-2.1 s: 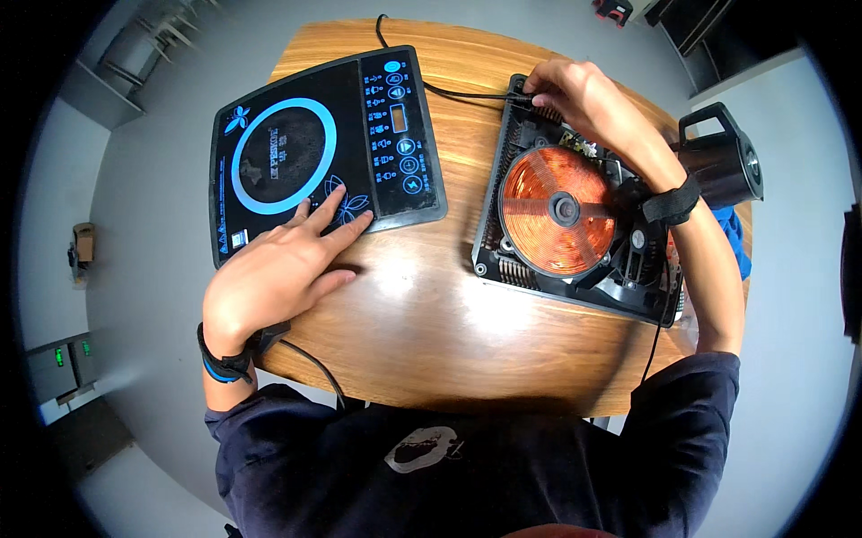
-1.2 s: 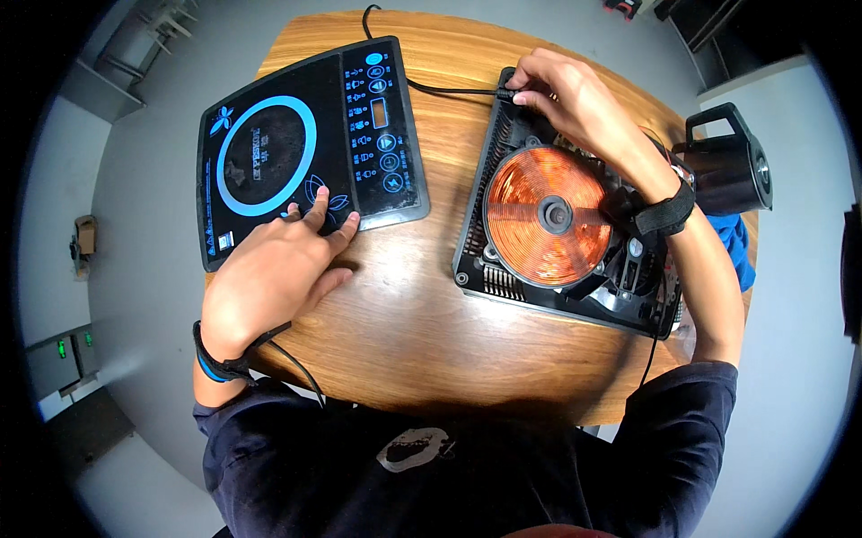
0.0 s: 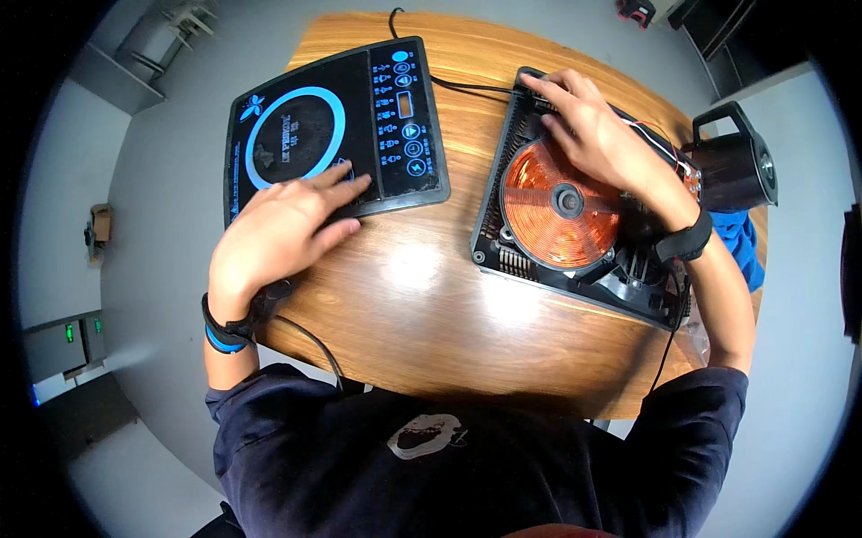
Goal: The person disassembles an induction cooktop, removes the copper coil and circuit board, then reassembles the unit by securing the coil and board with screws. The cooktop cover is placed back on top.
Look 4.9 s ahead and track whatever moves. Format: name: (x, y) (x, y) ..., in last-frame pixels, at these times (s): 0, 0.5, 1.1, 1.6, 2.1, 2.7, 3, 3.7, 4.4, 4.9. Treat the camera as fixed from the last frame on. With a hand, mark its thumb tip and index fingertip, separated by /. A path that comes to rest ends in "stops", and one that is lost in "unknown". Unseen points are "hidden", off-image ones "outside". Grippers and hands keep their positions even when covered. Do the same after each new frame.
black cooktop cover with blue ring: (334, 132) (333, 141) (313, 157) (500, 172) (628, 230) (614, 214) (611, 215) (607, 213) (607, 213) (663, 230)
black cooktop base with copper coil and fan: (586, 208) (586, 208) (586, 208) (586, 208) (586, 208) (586, 208) (691, 318) hidden hidden hidden
left hand: (347, 226)/(360, 175) (264, 182)/(236, 155) (215, 181)/(216, 187) (273, 152)/(274, 139) (498, 162)/(481, 132) (485, 160)/(471, 128) (483, 160)/(467, 133) (471, 145)/(454, 127) (468, 149)/(447, 128) (555, 169)/(565, 111)
right hand: (548, 119)/(529, 77) (398, 132)/(422, 89) (377, 145)/(384, 122) (640, 194)/(623, 166) (701, 260)/(702, 237) (683, 242)/(685, 227) (683, 245)/(686, 225) (670, 258)/(670, 236) (673, 259)/(673, 232) (719, 252)/(710, 218)

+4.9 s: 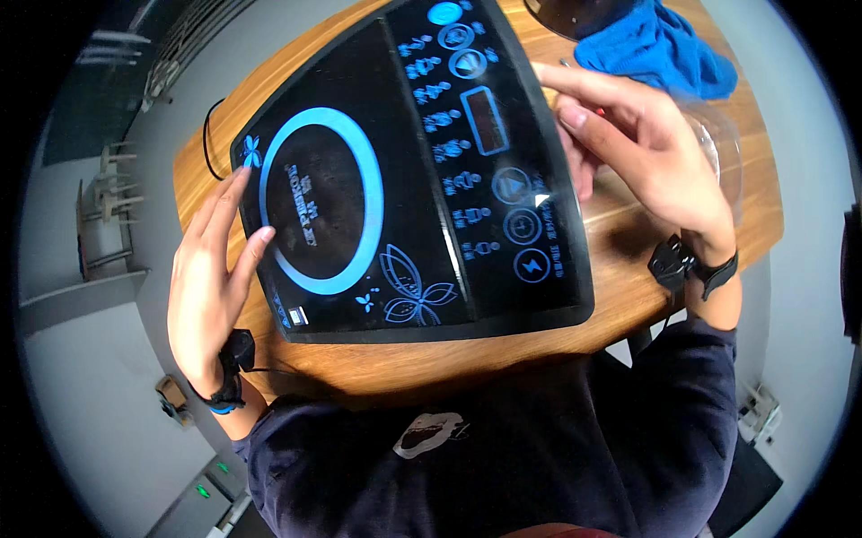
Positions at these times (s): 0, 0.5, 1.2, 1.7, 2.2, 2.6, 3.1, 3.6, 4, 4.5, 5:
black cooktop cover with blue ring: (391, 188) (413, 160) (325, 163) (326, 172) (320, 177) hidden hidden hidden hidden (294, 230) (302, 226)
orange control circuit board: (412, 101) (412, 101) (477, 133) (473, 140) (483, 146) (485, 150) (497, 147) (496, 153) (491, 146) (489, 146) (484, 142)
left hand: (270, 230)/(244, 171) (439, 312)/(478, 278) (359, 310)/(286, 179) (342, 314)/(301, 200) (367, 350)/(291, 205) unknown
right hand: (564, 110)/(511, 70) (595, 93)/(491, 51) (515, 173)/(499, 149) (508, 174)/(497, 150) (515, 185)/(508, 166) (515, 195)/(502, 174) (499, 65)/(495, 37) (473, 46)/(479, 41) (467, 41)/(475, 41) (454, 48)/(464, 41) (458, 42)/(470, 38)

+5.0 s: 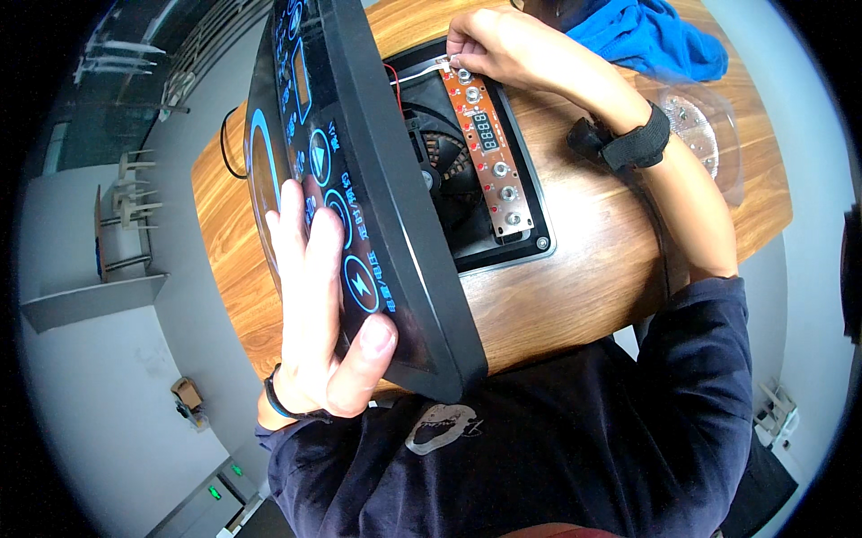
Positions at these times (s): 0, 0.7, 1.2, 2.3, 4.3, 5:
black cooktop cover with blue ring: (337, 195) (330, 191) (317, 195) (243, 214) (287, 220) (287, 220)
orange control circuit board: (485, 137) hidden hidden (443, 183) (469, 147) (482, 126)
left hand: (374, 326)/(315, 199) (393, 305)/(388, 242) (339, 270)/(336, 227) (248, 286)/(228, 244) (475, 287)/(485, 213) (508, 265)/(506, 190)
right hand: (459, 52)/(469, 48) (356, 33)/outside outside (252, 92)/(239, 77) (695, 139)/(687, 121) (699, 131)/(694, 122)

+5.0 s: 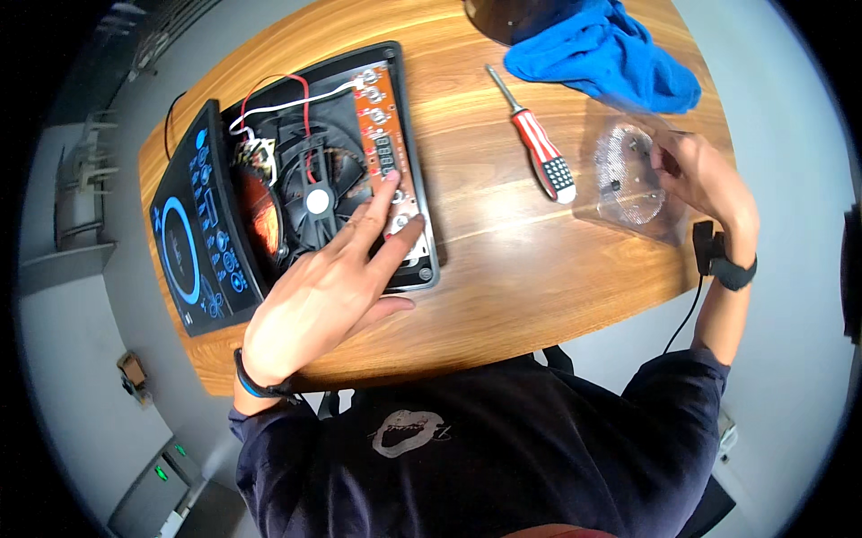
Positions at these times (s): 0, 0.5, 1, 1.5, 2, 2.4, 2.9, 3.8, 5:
orange control circuit board: (385, 155) (355, 166) (355, 166) (355, 166) (355, 166) (355, 166) (355, 166) (367, 167) (378, 162)
red and white striped screwdriver: (533, 137) (533, 137) (526, 125) (519, 114) (466, 133) (459, 154) (455, 157) (451, 167) (457, 170)
small metal screw: hidden (443, 196) (398, 174) (359, 159) (351, 163) (356, 164) (362, 167) (363, 173) (366, 178)
left hand: (407, 307)/(412, 224) (423, 227)/(422, 183) (383, 194)/(384, 174) (356, 178)/(349, 160) (346, 176)/(340, 161) (350, 178)/(346, 161) (352, 186)/(350, 166) (353, 190)/(352, 173) (358, 191)/(357, 172)
right hand: (664, 170)/(660, 160) (461, 198)/(475, 168) (427, 153)/(447, 121) (531, 128)/(526, 86) (477, 148)/(447, 114) (471, 165)/(437, 132) (476, 169)/(438, 138) (469, 180)/(434, 149) (461, 185)/(454, 156)

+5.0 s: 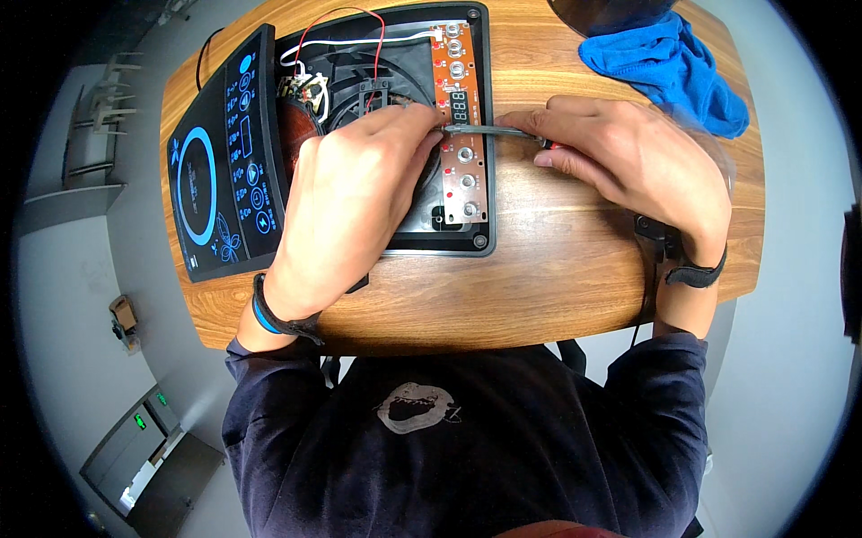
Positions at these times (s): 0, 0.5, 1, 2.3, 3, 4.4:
red and white striped screwdriver: (545, 141) (570, 109) (572, 113) (571, 116) (610, 156) (576, 189)
left hand: (432, 141)/(434, 121) (442, 204)/(454, 171) (452, 216)/(465, 193) (442, 218)/(450, 197) (428, 223)/(459, 197) (401, 237)/(453, 209)
right hand: (540, 159)/(532, 130) (564, 120)/(544, 88) (568, 126)/(544, 90) (564, 131)/(543, 93) (607, 168)/(602, 138) (607, 191)/(564, 163)

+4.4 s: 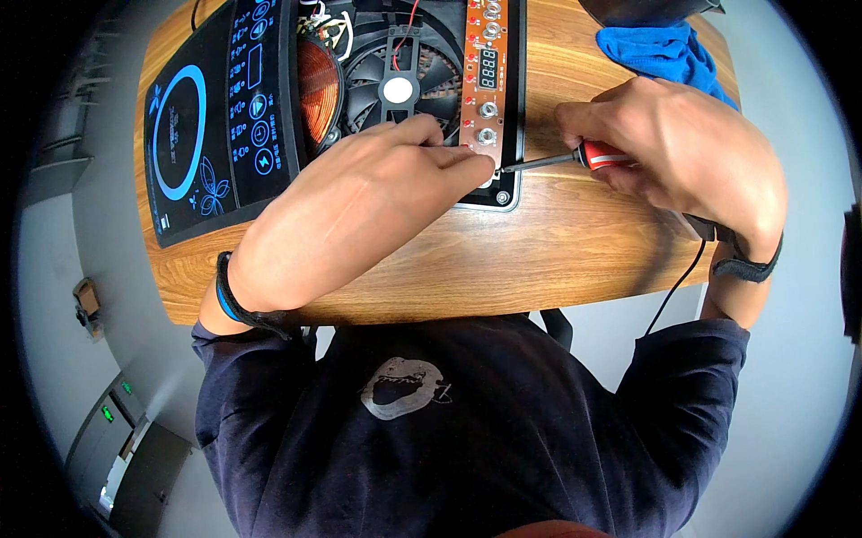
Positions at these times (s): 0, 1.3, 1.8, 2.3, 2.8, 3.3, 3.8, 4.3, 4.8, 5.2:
red and white striped screwdriver: (595, 155) (585, 161) (603, 163) (597, 165) (595, 167) (594, 169) (586, 168) (586, 170) (572, 176) (570, 177)
left hand: (423, 187)/(480, 162) (424, 188)/(478, 163) (462, 186)/(474, 141) (457, 172)/(463, 141) (458, 168)/(454, 147) (455, 169)/(451, 149) (453, 171)/(451, 151) (449, 173)/(442, 151) (442, 177)/(437, 154) (439, 171)/(435, 151)
right hand: (623, 160)/(587, 130) (604, 173)/(573, 133) (615, 178)/(596, 142) (603, 187)/(586, 145) (599, 185)/(585, 143) (597, 183)/(585, 147) (593, 178)/(572, 147) (592, 180)/(572, 149) (583, 186)/(567, 155) (578, 188)/(554, 155)

